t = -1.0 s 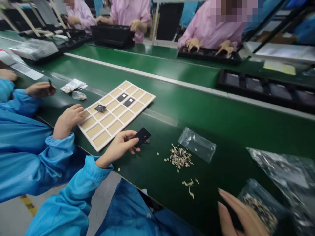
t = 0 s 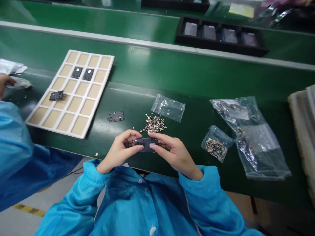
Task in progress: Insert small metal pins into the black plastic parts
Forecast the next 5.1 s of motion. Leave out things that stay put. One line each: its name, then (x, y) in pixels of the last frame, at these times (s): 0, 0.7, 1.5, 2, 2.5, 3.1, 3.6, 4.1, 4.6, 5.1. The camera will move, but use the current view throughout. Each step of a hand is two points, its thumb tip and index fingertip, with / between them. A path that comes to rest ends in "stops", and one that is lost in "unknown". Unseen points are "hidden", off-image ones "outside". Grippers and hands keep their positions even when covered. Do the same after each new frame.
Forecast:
black plastic part: (146, 144) (141, 141) (130, 138) stops
small metal pin strip: hidden hidden hidden (157, 124) (164, 125) (152, 164) (153, 155) (157, 149) (165, 142) (178, 123)
left hand: (143, 147)/(141, 138) (138, 145)/(143, 142) (128, 138)/(130, 134) (127, 138)/(128, 134) (133, 138)/(134, 135) (154, 159)/(149, 158) (150, 158)/(154, 157) (155, 154)/(158, 150) (163, 137)/(160, 140) (143, 100)/(142, 103)
right hand: (152, 144)/(146, 135) (171, 150)/(172, 152) (159, 138)/(157, 134) (158, 124)/(156, 128) (165, 124)/(164, 127) (159, 172)/(155, 173) (154, 155)/(150, 157) (160, 151)/(156, 154) (171, 142)/(165, 145) (181, 124)/(176, 127)

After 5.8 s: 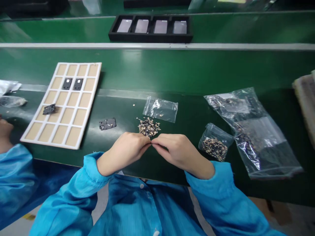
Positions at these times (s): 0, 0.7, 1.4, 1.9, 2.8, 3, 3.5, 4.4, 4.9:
small metal pin strip: (151, 142) (153, 135) (154, 136) (154, 137) hidden hidden hidden (122, 114) (134, 147)
left hand: (150, 145)/(149, 146) (149, 140)/(153, 140) (148, 142)/(156, 139) (148, 142)/(156, 141) (145, 143)/(155, 142) (145, 143)/(155, 142) (145, 143)/(155, 141) (124, 118)/(124, 117) (130, 153)/(134, 150)
right hand: (154, 143)/(152, 147) (156, 135)/(154, 136) (156, 137)/(153, 138) (157, 136)/(153, 140) (154, 139)/(151, 141) (154, 138)/(151, 141) (155, 135)/(151, 140) (138, 106)/(130, 106) (133, 150)/(130, 149)

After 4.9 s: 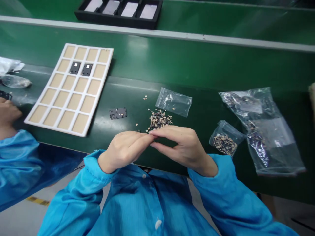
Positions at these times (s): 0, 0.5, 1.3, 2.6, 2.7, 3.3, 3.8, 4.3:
black plastic part: (132, 137) (132, 139) (132, 140) (141, 144) stops
small metal pin strip: (152, 136) (143, 143) (139, 144) hidden hidden hidden hidden hidden
left hand: (147, 142)/(153, 139) (134, 146)/(128, 130) (130, 145)/(128, 137) (146, 141)/(145, 150) (147, 141)/(145, 149) (146, 140)/(146, 150) (145, 141)/(146, 149) (144, 139)/(146, 149)
right hand: (152, 139)/(148, 138) (148, 142)/(146, 145) (143, 145)/(140, 148) (150, 149)/(141, 146) (150, 148)/(141, 145) (152, 150)/(142, 147) (152, 150)/(144, 150) (149, 151)/(144, 149)

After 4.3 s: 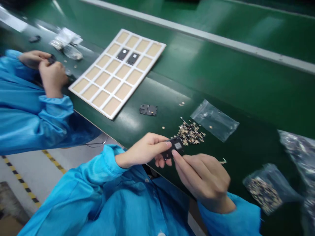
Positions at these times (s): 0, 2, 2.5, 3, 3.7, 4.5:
black plastic part: (172, 148) (175, 150) (173, 153) (174, 157) (169, 157) (169, 154)
left hand: (175, 144)/(173, 155) (168, 154)/(172, 151) (166, 159)/(173, 153) (169, 159)/(172, 158) (182, 158)/(175, 157) (174, 152)/(174, 137)

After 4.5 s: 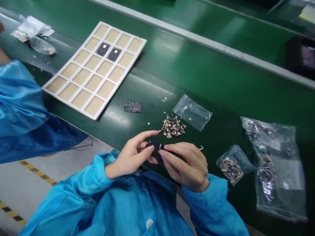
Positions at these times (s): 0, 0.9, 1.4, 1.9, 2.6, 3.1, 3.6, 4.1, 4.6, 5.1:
black plastic part: (154, 149) (156, 152) (163, 151) (170, 153) (168, 152) (170, 153) (170, 154) (169, 154) (168, 154) (168, 147)
left hand: (158, 147)/(158, 132) (164, 152)/(165, 146) (158, 149)/(164, 149) (156, 155)/(161, 153) (155, 164)/(159, 163) (156, 157)/(159, 155) (157, 162)/(160, 158) (153, 163)/(157, 161) (151, 168)/(159, 160) (153, 159)/(161, 150)
right hand: (165, 153)/(160, 153) (166, 154)/(162, 155) (164, 152)/(159, 145) (170, 148)/(158, 145) (173, 152)/(159, 145) (173, 153)/(160, 149) (174, 152)/(159, 149) (172, 153)/(160, 149) (171, 153)/(159, 150) (171, 146)/(160, 146)

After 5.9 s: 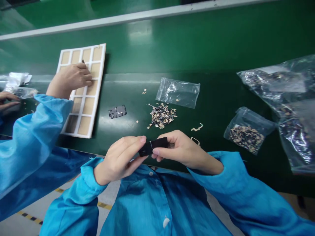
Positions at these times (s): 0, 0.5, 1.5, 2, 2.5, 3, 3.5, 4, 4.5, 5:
black plastic part: (153, 146) (148, 150) (120, 128) (120, 128) (120, 128) (120, 128) (120, 128) (120, 128) hidden hidden
small metal pin strip: (151, 144) (146, 149) hidden hidden hidden hidden hidden hidden hidden hidden
left hand: (145, 155)/(150, 140) (143, 152)/(144, 147) (113, 126)/(109, 121) (118, 117)/(118, 110) (119, 117)/(120, 113) (126, 124)/(122, 116) (124, 132)/(122, 127) (127, 128)/(125, 117) (128, 130)/(125, 126) (125, 129)/(124, 123)
right hand: (151, 153)/(153, 155) (150, 154)/(154, 161) (148, 144)/(142, 142) (145, 144)/(140, 142) (141, 143)/(137, 139) (133, 137)/(129, 132) (133, 138)/(129, 132) (133, 137)/(128, 129) (133, 138)/(127, 133) (138, 136)/(131, 135)

